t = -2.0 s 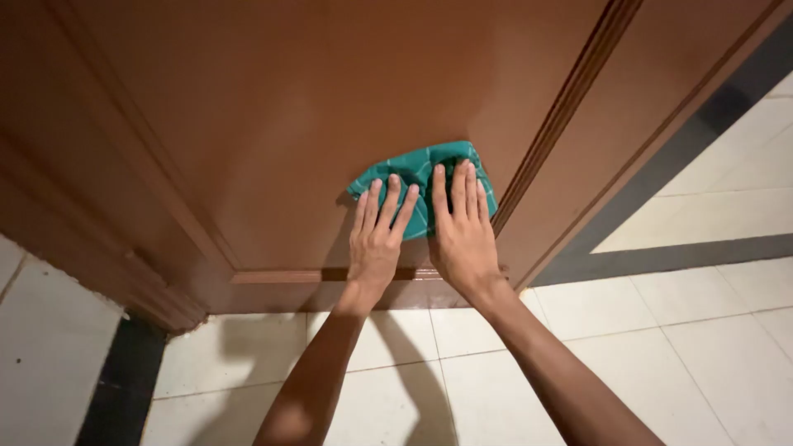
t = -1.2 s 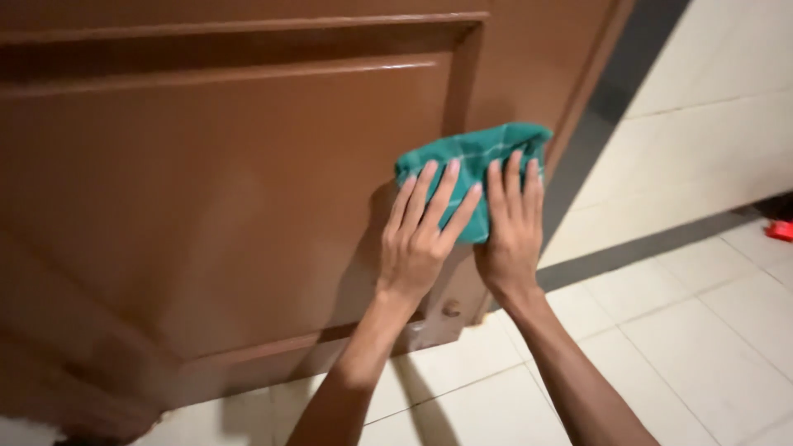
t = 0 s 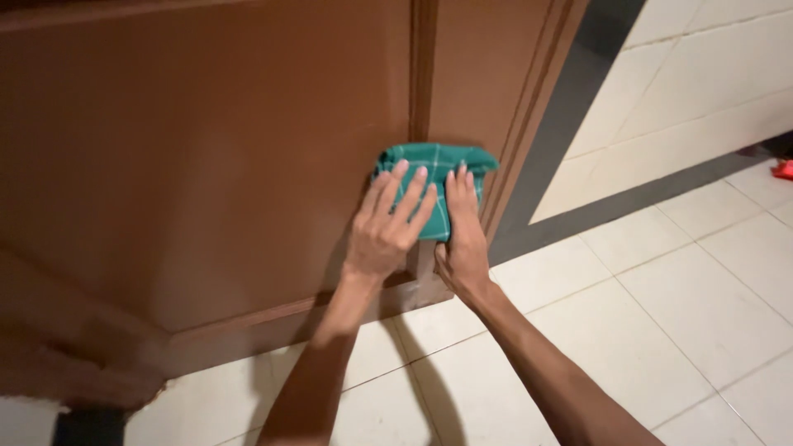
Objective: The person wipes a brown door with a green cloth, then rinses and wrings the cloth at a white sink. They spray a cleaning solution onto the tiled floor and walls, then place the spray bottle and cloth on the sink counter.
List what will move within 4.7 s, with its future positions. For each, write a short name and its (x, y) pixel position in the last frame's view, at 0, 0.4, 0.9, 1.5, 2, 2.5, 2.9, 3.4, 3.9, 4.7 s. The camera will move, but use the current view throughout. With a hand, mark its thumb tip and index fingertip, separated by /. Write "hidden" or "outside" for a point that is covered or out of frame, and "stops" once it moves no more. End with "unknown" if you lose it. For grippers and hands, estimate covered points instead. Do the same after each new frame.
green checked cloth: (432, 186) (357, 145) (335, 179) (274, 233) (213, 284) (186, 318) (168, 309) (199, 291) (177, 285) (155, 341)
left hand: (417, 205)/(430, 186) (333, 180)/(345, 143) (307, 207)/(311, 175) (244, 268)/(244, 234) (192, 310)/(190, 286) (164, 352)/(164, 321) (145, 367)/(138, 319) (169, 339)/(162, 288) (146, 343)/(145, 291) (125, 381)/(117, 345)
right hand: (454, 237)/(452, 177) (394, 204)/(368, 120) (350, 211)/(344, 155) (293, 278)/(290, 221) (259, 326)/(225, 268) (219, 362)/(184, 292) (234, 333)/(161, 293) (254, 324)/(195, 276) (245, 312)/(179, 259) (245, 365)/(170, 314)

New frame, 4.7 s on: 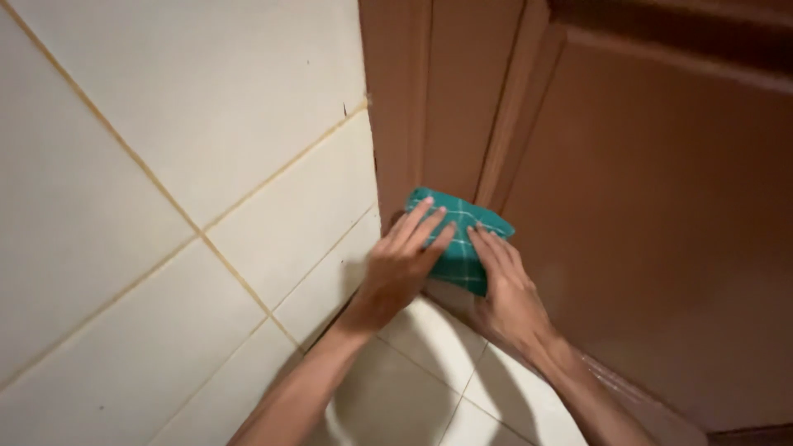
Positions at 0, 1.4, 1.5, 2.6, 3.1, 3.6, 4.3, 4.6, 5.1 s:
green checked cloth: (457, 239) (373, 256) (372, 262) outside outside outside outside outside outside
left hand: (430, 249)/(450, 226) (332, 306)/(348, 246) (334, 319)/(345, 256) outside outside outside outside outside outside
right hand: (483, 296)/(472, 229) (435, 293)/(386, 233) (434, 298)/(384, 235) outside outside outside outside outside outside

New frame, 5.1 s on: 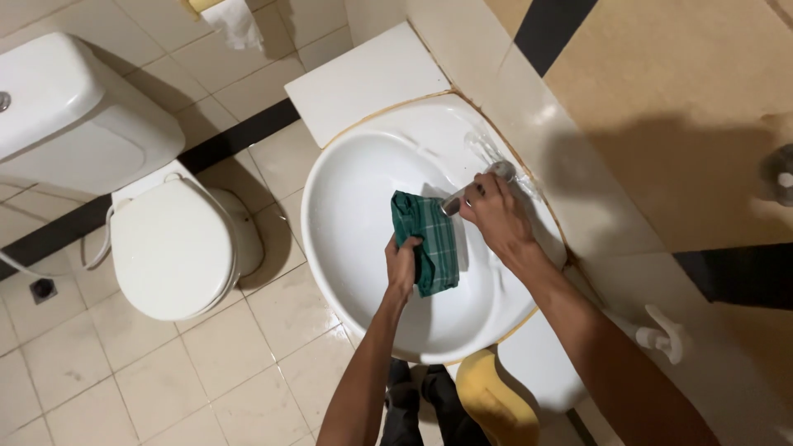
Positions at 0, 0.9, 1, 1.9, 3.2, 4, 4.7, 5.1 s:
green checked cloth: (426, 242) (429, 238) (424, 232) (435, 242) (419, 222) (426, 213) (434, 240) (426, 233)
chrome faucet lever: (487, 182) (476, 186) (477, 184) (482, 180) (527, 225) stops
left hand: (417, 240)/(418, 232) (419, 234)/(421, 232) (415, 230)/(415, 223) (424, 238)/(426, 226) (408, 232)/(403, 204) (413, 254)/(396, 212) (412, 233)/(421, 216) (409, 256)/(410, 252)
right hand: (463, 204)/(472, 193) (465, 190)/(468, 180) (465, 189)/(467, 180) (467, 185)/(469, 177) (424, 253)/(439, 205) (447, 261)/(445, 208) (441, 277)/(446, 241) (455, 238)/(439, 218)

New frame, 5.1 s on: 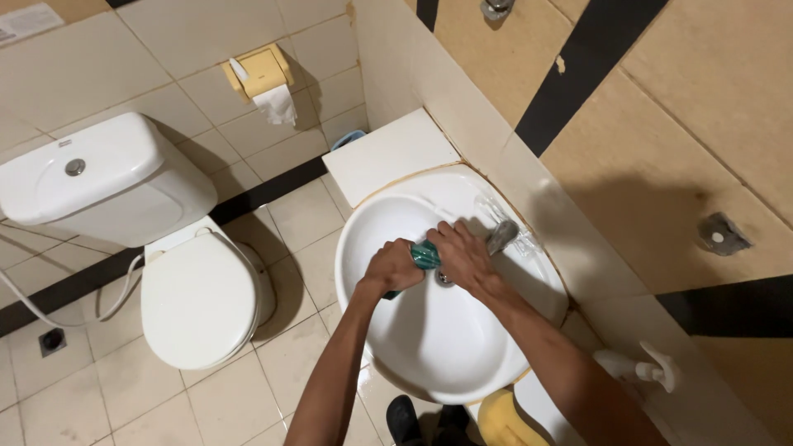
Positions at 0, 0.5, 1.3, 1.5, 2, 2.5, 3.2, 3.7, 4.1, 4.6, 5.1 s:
green checked cloth: (424, 255) (428, 252) (426, 243) (428, 253) (429, 250) (428, 245) (430, 246) (428, 255) (425, 250) (428, 248) (432, 276)
left hand: (410, 274)/(411, 272) (407, 245)/(412, 235) (416, 259)/(416, 237) (399, 261)/(408, 240) (401, 261)/(407, 253) (414, 273)/(411, 272) (403, 263)/(402, 250) (409, 290)/(405, 280) (411, 280)/(408, 264) (426, 255)/(415, 243) (399, 254)/(421, 248)
right hand: (449, 260)/(435, 243) (433, 284)/(435, 264) (449, 240)/(440, 230) (431, 280)/(430, 230) (448, 268)/(445, 254) (455, 242)/(442, 231) (456, 257)/(444, 236) (456, 249)/(441, 237) (452, 250)/(443, 235) (453, 281)/(461, 241) (452, 298)/(454, 261)

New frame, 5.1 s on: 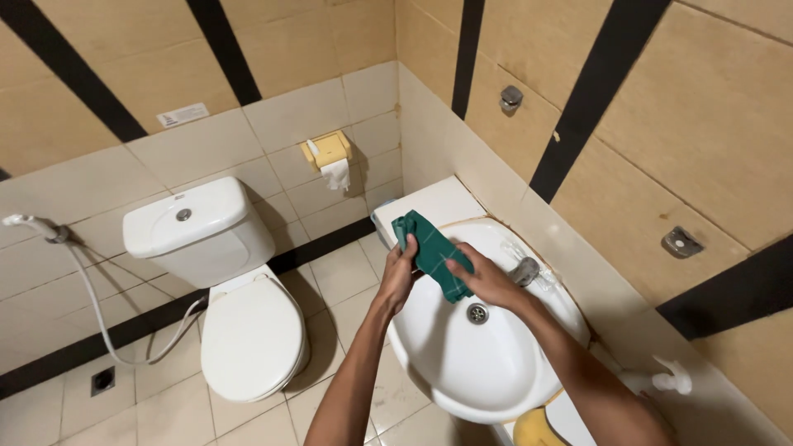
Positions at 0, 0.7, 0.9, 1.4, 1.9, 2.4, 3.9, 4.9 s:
green checked cloth: (434, 254) (433, 251) (439, 261) (406, 273) (341, 318) (277, 388) outside outside
left hand: (411, 234)/(426, 239) (434, 244)/(416, 238) (415, 242)/(424, 244) (370, 264)/(382, 260) (346, 335)/(317, 303) (265, 422)/(251, 384) outside outside
right hand: (448, 263)/(449, 247) (443, 278)/(443, 243) (450, 267)/(449, 246) (431, 262)/(418, 237) (373, 351)/(329, 288) (307, 394)/(265, 355) outside outside

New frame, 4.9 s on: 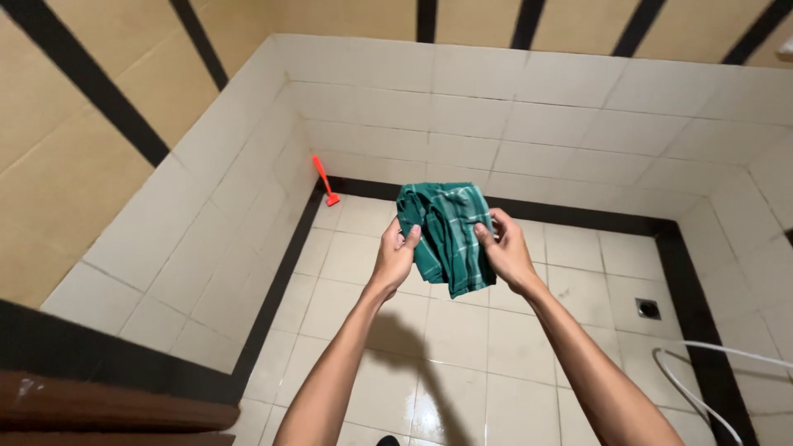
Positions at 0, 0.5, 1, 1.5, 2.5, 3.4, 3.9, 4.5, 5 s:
green checked cloth: (447, 235) (372, 209) (348, 211) (342, 205) (347, 196) (290, 190) (225, 156) (73, 178) outside
left hand: (419, 227)/(423, 214) (359, 195)/(360, 187) (334, 202)/(336, 192) (327, 197)/(341, 190) (310, 190)/(344, 191) (262, 183)/(258, 176) (183, 161)/(181, 160) (58, 198)/(4, 177) outside
right hand: (475, 226)/(474, 222) (389, 197)/(412, 173) (367, 197)/(371, 190) (337, 204)/(340, 191) (326, 208)/(322, 193) (311, 195)/(320, 191) (248, 138)/(256, 131) (95, 140)/(75, 120) outside

